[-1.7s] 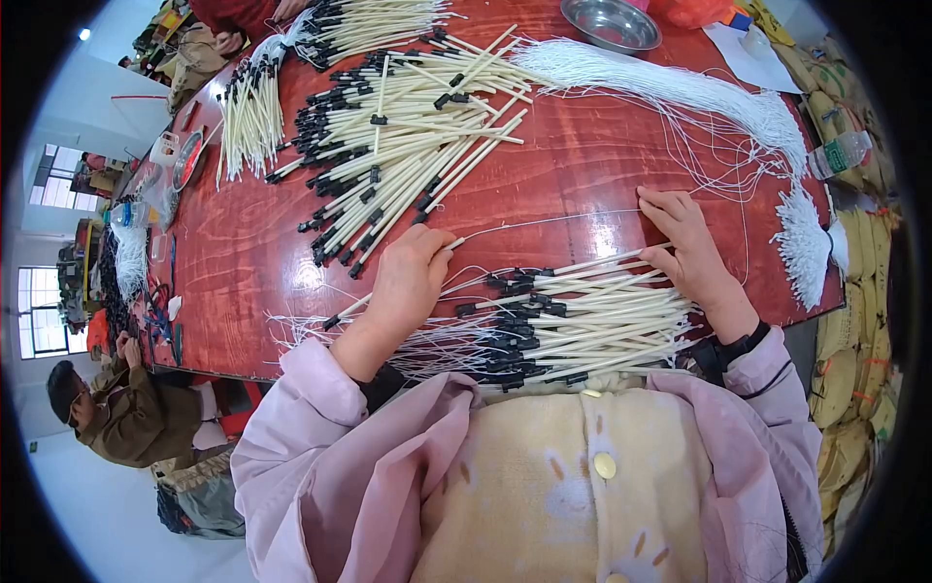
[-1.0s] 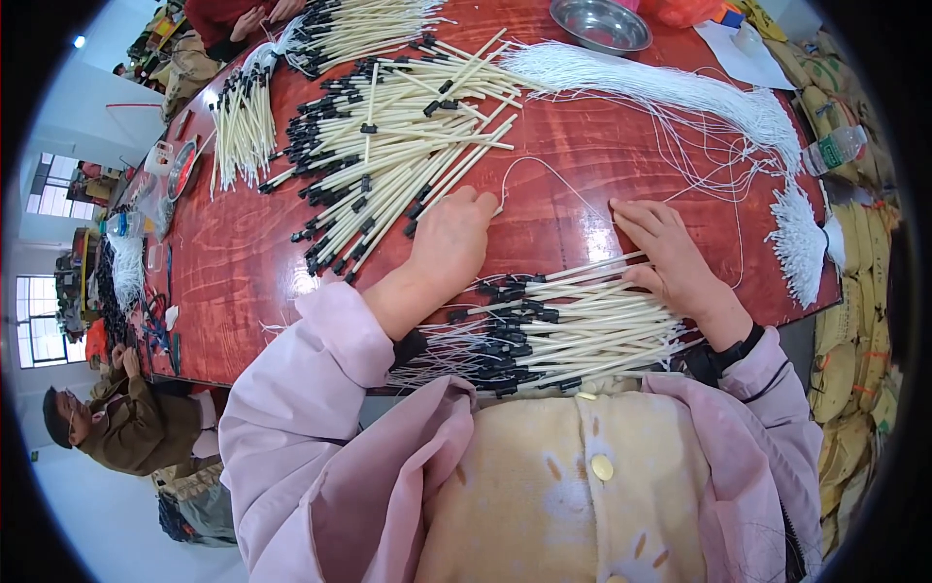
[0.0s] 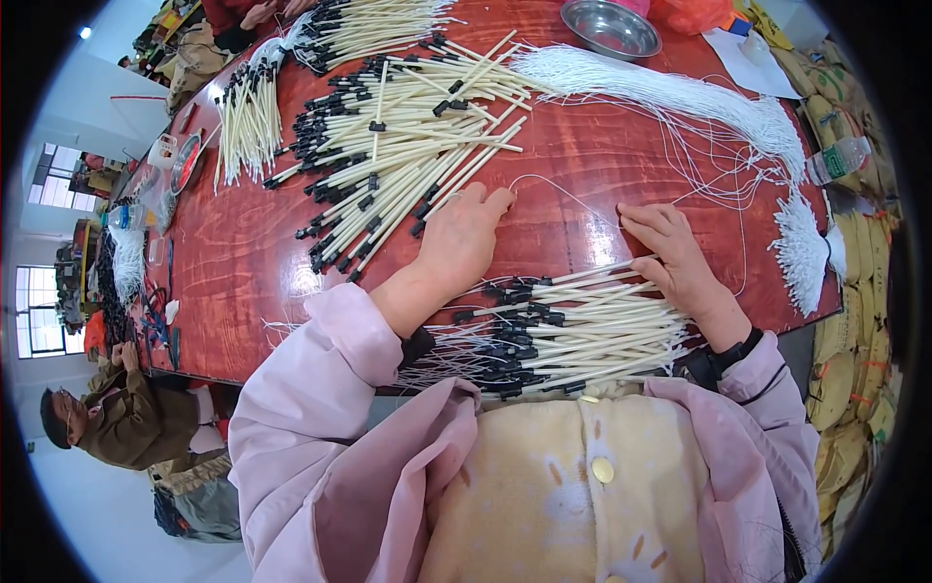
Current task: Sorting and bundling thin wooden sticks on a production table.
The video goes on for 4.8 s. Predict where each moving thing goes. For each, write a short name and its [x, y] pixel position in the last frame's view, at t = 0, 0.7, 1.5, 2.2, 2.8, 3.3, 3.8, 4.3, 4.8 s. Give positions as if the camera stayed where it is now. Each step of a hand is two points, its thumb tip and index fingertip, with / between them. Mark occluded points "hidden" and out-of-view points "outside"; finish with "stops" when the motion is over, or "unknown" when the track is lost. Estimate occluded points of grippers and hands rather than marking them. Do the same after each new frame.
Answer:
wooden stick with black tip: hidden hidden [438, 247] [535, 217] [534, 217] [528, 217] [521, 202] [506, 188] [474, 225]
thin white string: [565, 191] [574, 196] [567, 224] [632, 204] [627, 187] [624, 185] [621, 195] [625, 211] [606, 240]
left hand: [487, 220]/[510, 189] [488, 224]/[524, 189] [489, 234]/[492, 227] [593, 212]/[596, 202] [596, 214]/[601, 203] [590, 214]/[599, 200] [589, 210]/[595, 193] [610, 226]/[612, 217] [588, 234]/[580, 225]
right hand: [634, 265]/[627, 221] [636, 267]/[627, 221] [622, 282]/[621, 216] [641, 239]/[643, 184] [622, 262]/[615, 202] [621, 260]/[612, 203] [633, 228]/[631, 176] [614, 239]/[620, 233] [621, 246]/[627, 246]

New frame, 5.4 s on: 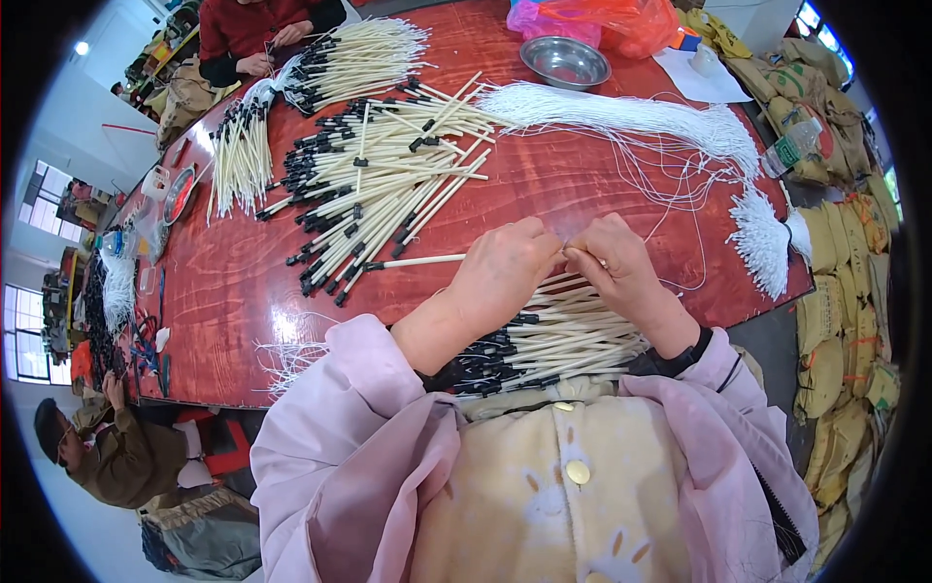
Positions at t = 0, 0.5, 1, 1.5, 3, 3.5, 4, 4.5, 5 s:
wooden stick with black tip: [459, 258] [484, 266] [482, 268] [477, 280] [564, 272] [564, 272] [564, 272] [564, 272] hidden
thin white string: [562, 248] [593, 263] [559, 266] [557, 267] [434, 303] hidden hidden hidden hidden
thin white string: hidden hidden hidden hidden [670, 274] [639, 268] [630, 266] [632, 265] [650, 268]
left hand: [553, 259]/[551, 251] [565, 270]/[572, 190] [470, 252]/[469, 194] [388, 276]/[399, 271] [229, 367]/[222, 359] [577, 272]/[575, 264] [593, 273]/[588, 268] [585, 242]/[577, 238] [623, 271]/[627, 260]
right hand: [569, 254]/[571, 255] [571, 261]/[570, 247] [571, 268]/[570, 259] [571, 272]/[571, 262] [673, 294]/[681, 274] [656, 277]/[661, 267] [650, 276]/[656, 266] [654, 277]/[659, 269] [670, 273]/[674, 269]

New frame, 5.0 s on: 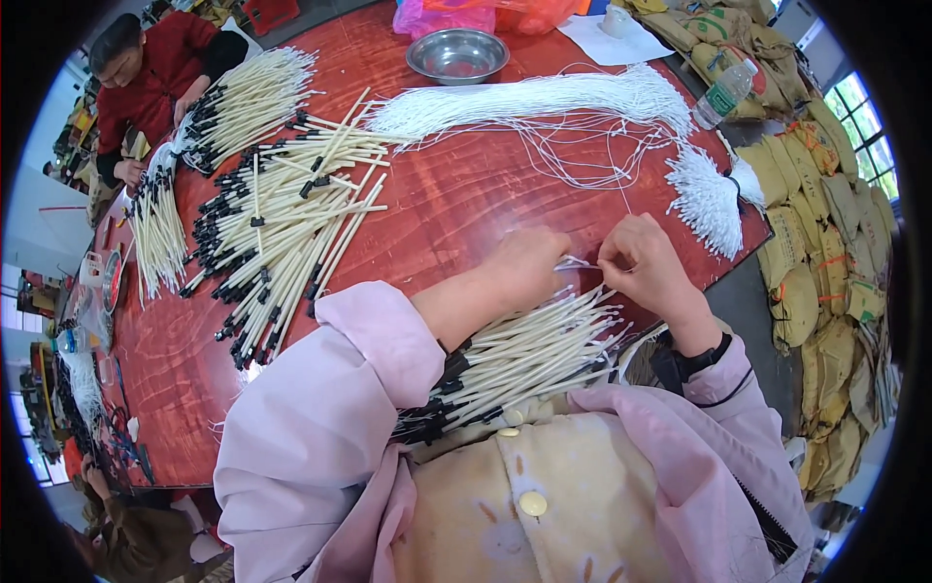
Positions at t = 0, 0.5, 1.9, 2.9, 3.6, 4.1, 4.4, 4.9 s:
wooden stick with black tip: hidden hidden hidden [324, 145] [343, 264] [323, 312] [281, 338] [299, 325]
thin white string: [585, 264] [578, 261] [455, 247] [445, 265] [451, 244] [454, 235] [448, 239] [451, 251]
left hand: [557, 273]/[559, 260] [551, 265]/[547, 263] [375, 281]/[375, 291] [329, 148]/[329, 149] [319, 294]/[318, 249] [330, 326]/[333, 299] [291, 337]/[292, 322] [306, 322]/[306, 315]
right hand: [609, 264]/[613, 260] [602, 260]/[610, 255] [531, 271]/[519, 216] [527, 277]/[519, 217] [523, 267]/[518, 213] [518, 260]/[516, 211] [519, 260]/[517, 211] [532, 252]/[522, 213]

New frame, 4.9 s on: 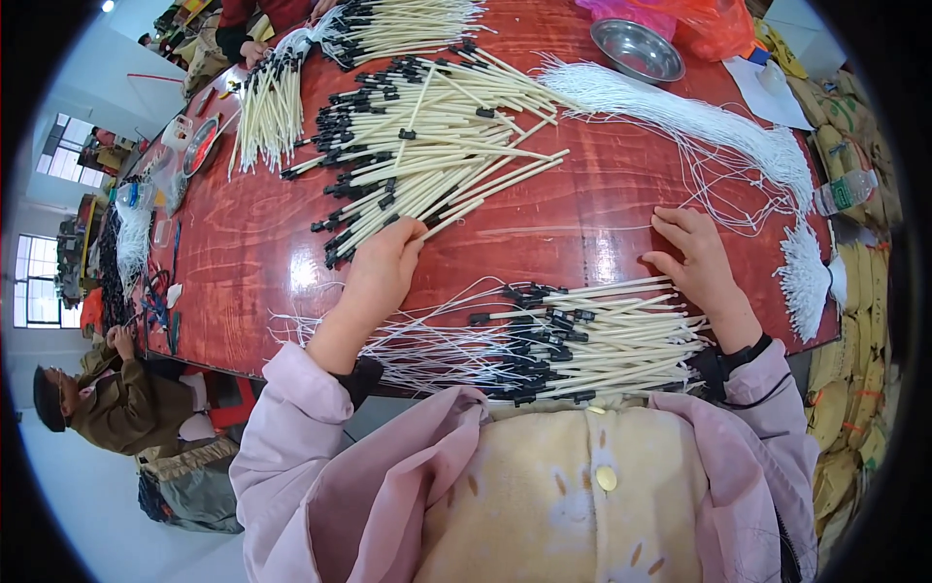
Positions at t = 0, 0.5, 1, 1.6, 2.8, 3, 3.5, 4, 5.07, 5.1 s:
wooden stick with black tip: [411, 245] [401, 273] [398, 274] [405, 271] [527, 249] [543, 245] [606, 289] stops
thin white string: [568, 227] [565, 251] [561, 234] [562, 234] [601, 231] [433, 238] [415, 305] hidden hidden hidden
thin white string: hidden hidden hidden hidden hidden hidden hidden [678, 207] [641, 240] [640, 240]
left hand: [420, 244]/[422, 237] [403, 272]/[406, 265] [401, 273]/[403, 267] [404, 271]/[407, 264] [449, 252]/[447, 247] [387, 237]/[384, 238] [265, 353]/[263, 351] [571, 224]/[566, 209] [610, 215]/[610, 202] [606, 215]/[605, 204]
right hand: [654, 259]/[658, 220] [655, 253]/[656, 224] [654, 249]/[657, 223] [654, 250]/[656, 224] [608, 236]/[607, 225] [625, 244]/[630, 242] [685, 324]/[689, 297] [678, 266]/[691, 231] [683, 272]/[676, 257] [683, 269]/[674, 255]

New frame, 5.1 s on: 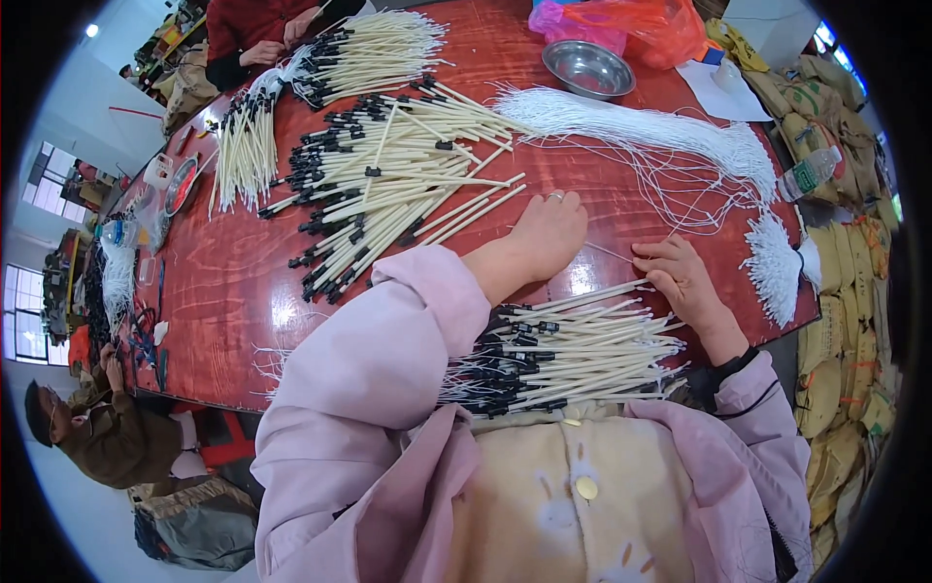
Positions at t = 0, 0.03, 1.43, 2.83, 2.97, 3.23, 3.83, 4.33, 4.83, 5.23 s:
wooden stick with black tip: [470, 219] [470, 219] [463, 217] [361, 317] [360, 317] [359, 315] [355, 313] [357, 311] [484, 271] [489, 276]
thin white string: [604, 251] [603, 251] [539, 263] [522, 260] [522, 262] [521, 263] [517, 263] [517, 262] [559, 255] [576, 253]
left hand: [572, 230]/[571, 219] [568, 231]/[566, 221] [473, 210]/[469, 201] [389, 302]/[389, 296] [388, 302]/[389, 295] [388, 300]/[387, 293] [382, 297]/[383, 288] [387, 296]/[386, 289] [526, 261]/[529, 255] [415, 248]/[411, 243]
right hand: [649, 276]/[640, 263] [648, 274]/[639, 262] [640, 259]/[630, 248] [634, 260]/[626, 251] [633, 260]/[626, 251] [633, 262]/[625, 249] [632, 262]/[624, 251] [629, 264]/[621, 252] [590, 288]/[578, 251] [598, 264]/[585, 219]

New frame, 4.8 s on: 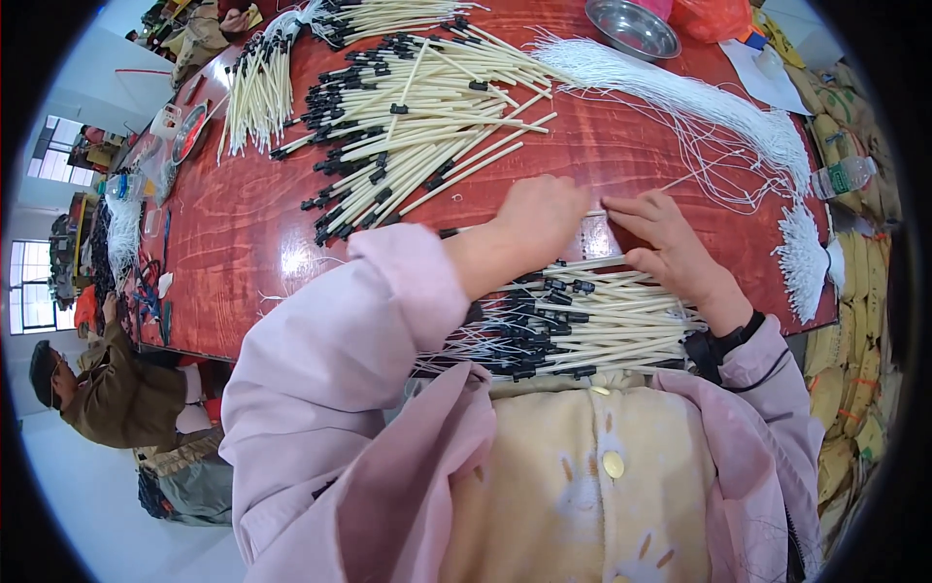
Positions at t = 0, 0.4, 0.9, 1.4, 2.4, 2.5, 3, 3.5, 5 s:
wooden stick with black tip: [517, 222] [524, 226] [522, 221] [524, 217] [531, 215] [530, 215] [530, 214] [516, 212] [534, 204]
thin white string: [597, 213] [615, 213] [604, 225] [615, 208] [617, 201] [617, 196] [618, 194] [613, 202] [620, 185]
left hand: [562, 215]/[565, 209] [446, 190]/[440, 185] [465, 235]/[457, 228] [466, 236]/[458, 228] [599, 205]/[597, 197] [599, 204]/[597, 198] [598, 203]/[598, 198] [583, 206]/[579, 197] [603, 204]/[601, 194]
right hand: [627, 251]/[616, 211] [637, 227]/[627, 179] [616, 224]/[615, 184] [620, 211]/[632, 194] [626, 216]/[624, 199] [629, 229]/[622, 204] [624, 268]/[622, 206] [625, 264]/[620, 203] [631, 244]/[622, 203]

